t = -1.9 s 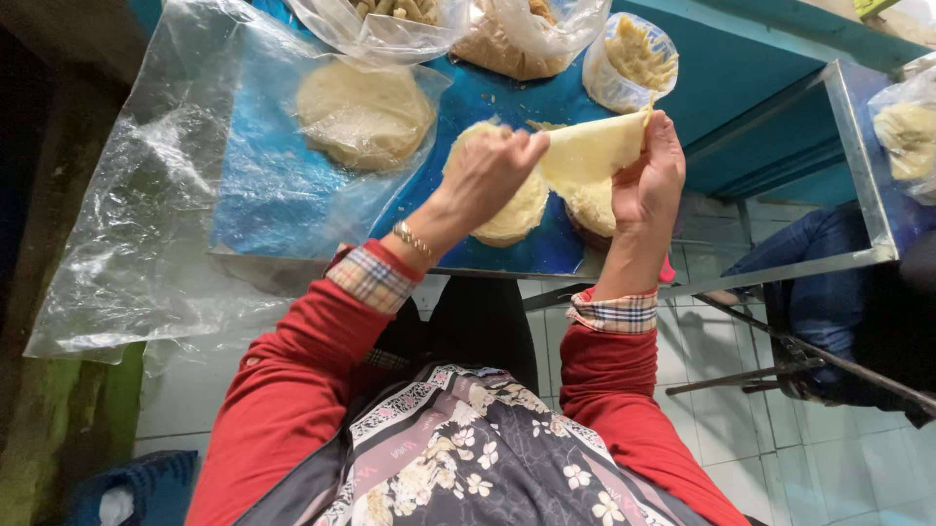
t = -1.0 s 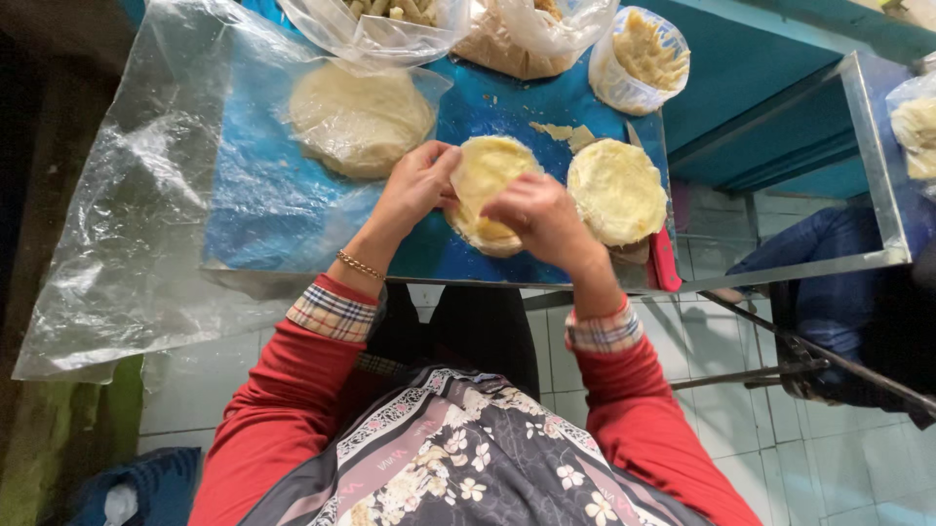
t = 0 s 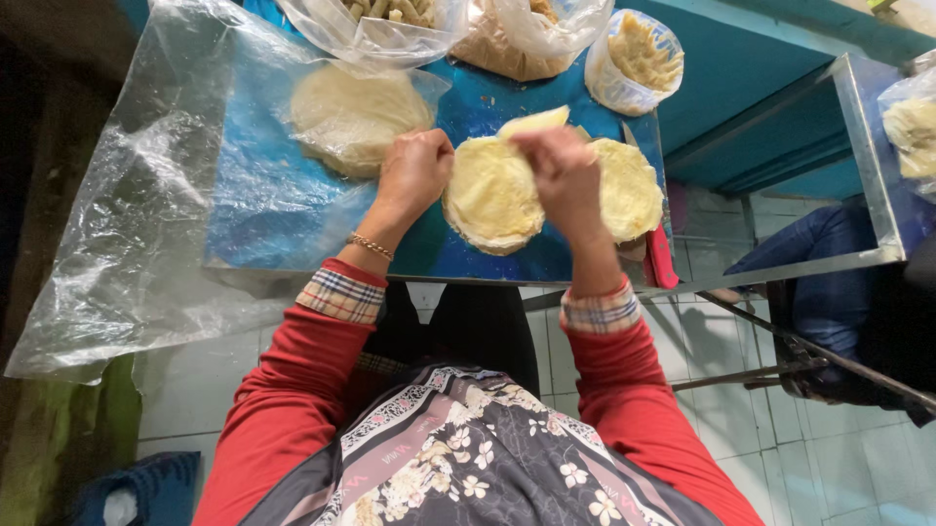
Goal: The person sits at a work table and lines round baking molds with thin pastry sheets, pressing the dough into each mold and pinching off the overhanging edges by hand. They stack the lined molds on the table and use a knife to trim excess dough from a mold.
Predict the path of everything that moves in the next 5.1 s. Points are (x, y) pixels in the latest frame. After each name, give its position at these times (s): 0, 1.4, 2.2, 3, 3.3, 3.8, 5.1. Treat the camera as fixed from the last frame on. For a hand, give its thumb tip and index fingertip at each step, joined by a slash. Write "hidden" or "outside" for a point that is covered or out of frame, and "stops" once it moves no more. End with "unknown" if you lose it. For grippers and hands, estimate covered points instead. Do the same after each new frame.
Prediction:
thin round pale pastry sheet: (535, 126) (604, 199) stops
thin round yellow pastry sheet: (493, 190) (494, 176) (507, 153) (354, 127) stops
left hand: (448, 155)/(448, 155) (449, 200)/(455, 185) (494, 160)/(485, 140) (298, 161)/(319, 156) (386, 196)/(403, 185) (455, 240)/(463, 237) (456, 241)/(464, 212)
right hand: (536, 151)/(521, 137) (469, 214)/(476, 206) (507, 171)/(506, 157) (374, 201)/(360, 191) (474, 230)/(479, 214) (494, 224)/(496, 216) (487, 215)/(493, 210)

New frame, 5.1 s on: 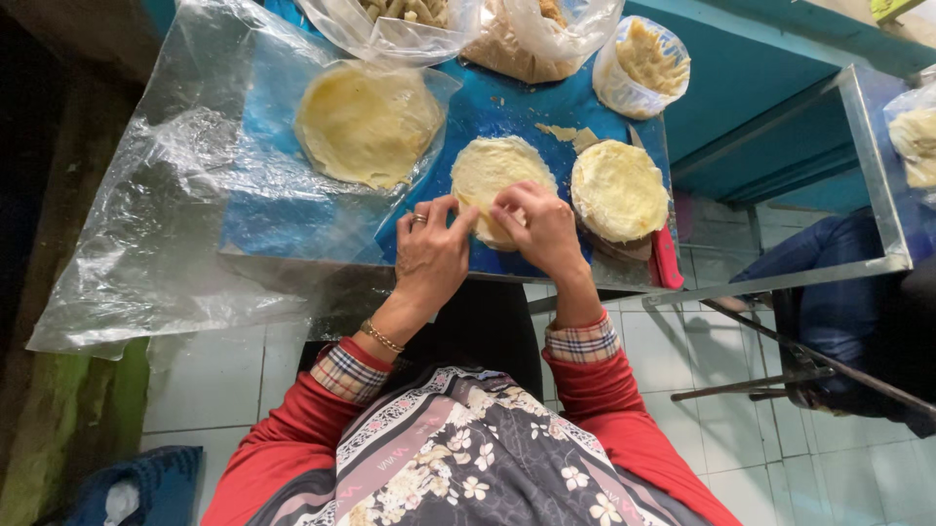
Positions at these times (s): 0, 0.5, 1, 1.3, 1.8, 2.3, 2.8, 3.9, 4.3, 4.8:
thin round pale pastry sheet: (502, 181) (502, 177) (499, 173) (517, 164) (576, 109) (468, 200) (487, 215) (482, 216) (483, 222) (486, 234)
left hand: (464, 235)/(473, 207) (454, 233)/(466, 205) (454, 224)/(463, 197) (451, 222)/(459, 203) (453, 224)/(459, 205) (433, 170)/(484, 176) (451, 174)/(493, 177) (458, 235)/(456, 202) (460, 234)/(457, 194) (464, 236)/(462, 189)
right hand: (495, 211)/(500, 206) (478, 209)/(488, 198) (475, 191)/(486, 175) (533, 138)/(537, 139) (637, 49)/(645, 63) (459, 241)/(452, 233) (541, 200)/(531, 192) (472, 235)/(476, 225) (479, 234)/(480, 225) (492, 221)/(496, 218)

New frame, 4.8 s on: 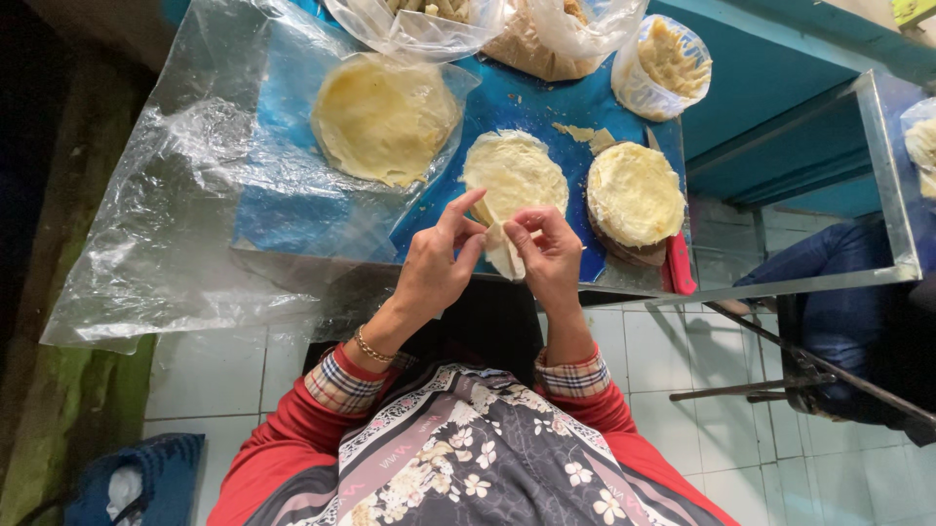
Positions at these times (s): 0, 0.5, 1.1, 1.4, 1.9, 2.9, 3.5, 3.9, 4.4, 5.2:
thin round pale pastry sheet: (503, 237) (498, 235) (523, 233) (519, 248) (527, 248) (672, 188) (636, 192) (631, 193) (651, 194) hidden
thin round pale pastry sheet: hidden hidden hidden hidden (509, 261) (421, 192) (434, 247) (447, 255) (523, 259) (636, 185)
left hand: (480, 238)/(480, 190) (480, 225)/(480, 215) (502, 230)/(512, 218) (523, 223)/(519, 207) (517, 225)/(521, 221) (407, 165)/(404, 177) (431, 176)/(426, 185) (450, 177)/(445, 184) (532, 203)/(533, 215) (486, 207)/(490, 211)
right hand: (508, 223)/(513, 220) (515, 227)/(523, 222) (542, 218)/(555, 224) (531, 230)/(549, 221) (547, 212)/(542, 193) (699, 159)/(686, 162) (677, 161)/(673, 161) (669, 167)/(675, 169) (550, 248)/(533, 209) (659, 184)/(656, 174)

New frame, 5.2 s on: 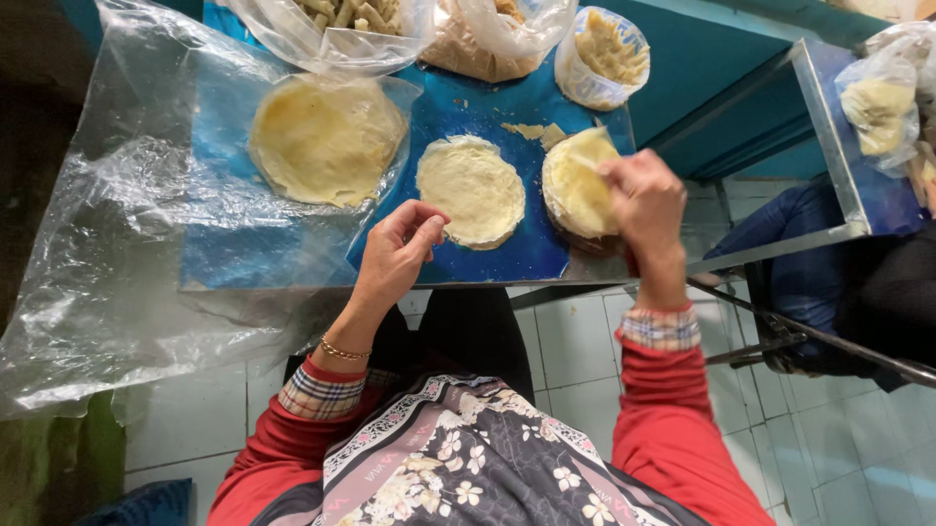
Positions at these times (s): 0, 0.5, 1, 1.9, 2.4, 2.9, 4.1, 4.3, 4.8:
round ragged yellow pastry sheet: (471, 190) (471, 190) (471, 190) (471, 190) (471, 190) (453, 205) (457, 205) (493, 198) (493, 185)
thin round pale pastry sheet: hidden hidden hidden hidden hidden hidden hidden (451, 217) (340, 254)
left hand: (439, 218)/(445, 221) (436, 220)/(441, 223) (432, 221)/(438, 224) (431, 224)/(431, 221) (439, 246)/(437, 242) (445, 246)/(441, 244) (442, 236)/(451, 231) (435, 232)/(444, 226) (334, 256)/(345, 243)
right hand: (609, 175)/(605, 166) (587, 213)/(581, 192) (582, 232)/(607, 209) (485, 250)/(488, 231) (499, 234)/(495, 225) (463, 249)/(460, 243) (470, 231)/(469, 215) (516, 185)/(514, 181) (524, 156)/(521, 156)

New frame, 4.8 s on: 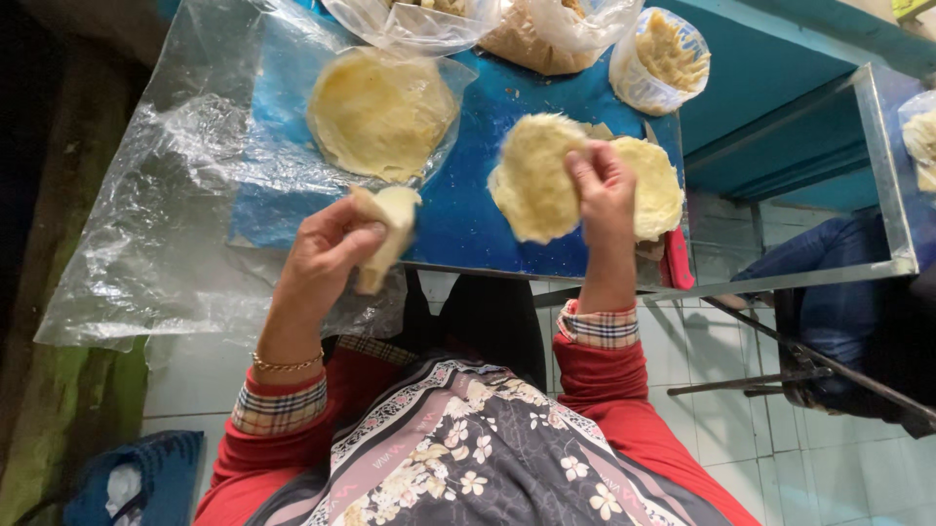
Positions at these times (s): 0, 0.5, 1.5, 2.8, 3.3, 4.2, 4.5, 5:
round ragged yellow pastry sheet: (541, 175) (475, 223) (483, 198) (487, 183) stops
thin round pale pastry sheet: (385, 226) (443, 201) (570, 147) (512, 209) (514, 209) (513, 207) (510, 218) (521, 223)
left hand: (379, 227)/(391, 217) (424, 200)/(461, 181) (488, 199)/(512, 190) (486, 231)/(491, 224) (488, 241)/(491, 225) (497, 237)/(491, 226) (491, 227)/(490, 230) (501, 235)/(503, 228)
right hand: (575, 150)/(572, 150) (557, 199)/(525, 188) (571, 194)/(574, 181) (504, 237)/(512, 228) (504, 241)/(505, 233) (511, 235)/(508, 230) (530, 227)/(523, 228) (532, 222)/(546, 220)

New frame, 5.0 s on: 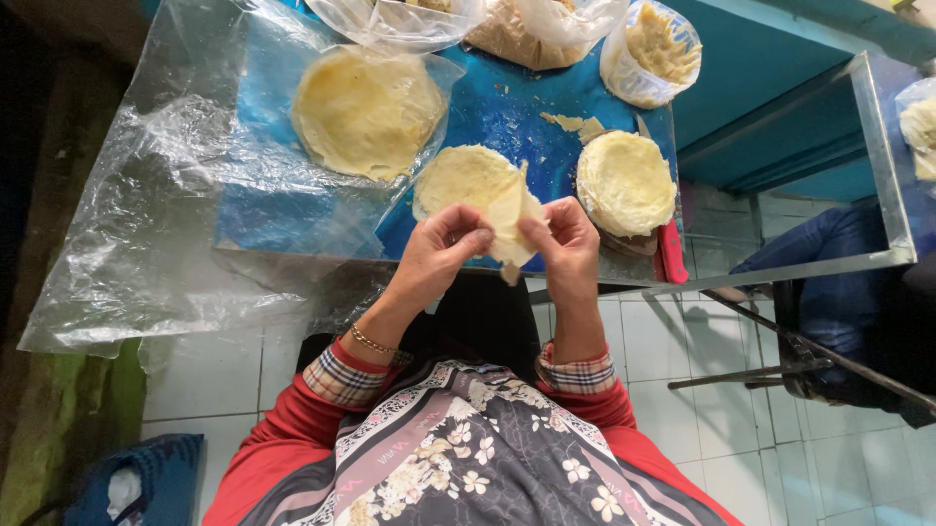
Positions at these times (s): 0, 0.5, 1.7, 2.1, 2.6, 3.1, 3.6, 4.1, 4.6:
thin round pale pastry sheet: (510, 221) (503, 228) (566, 238) (558, 246) (723, 148) (622, 176) (630, 175) stops
thin round pale pastry sheet: hidden hidden (468, 225) (445, 234) (422, 243) (424, 245) (430, 256) (473, 273) (525, 252)
left hand: (490, 233)/(492, 225) (488, 213)/(492, 214) (422, 186)/(413, 187) (409, 184)/(400, 186) (410, 184)/(401, 185) (419, 181)/(410, 185) (434, 190)/(425, 192) (506, 216)/(496, 213) (523, 205)/(524, 205)
right hand: (522, 219)/(535, 216) (534, 220)/(526, 203) (622, 207)/(602, 199) (605, 202)/(585, 197) (747, 99)/(745, 110) (621, 177)/(628, 175) (592, 227)/(613, 199) (639, 216)/(655, 203) (566, 239)/(543, 219)

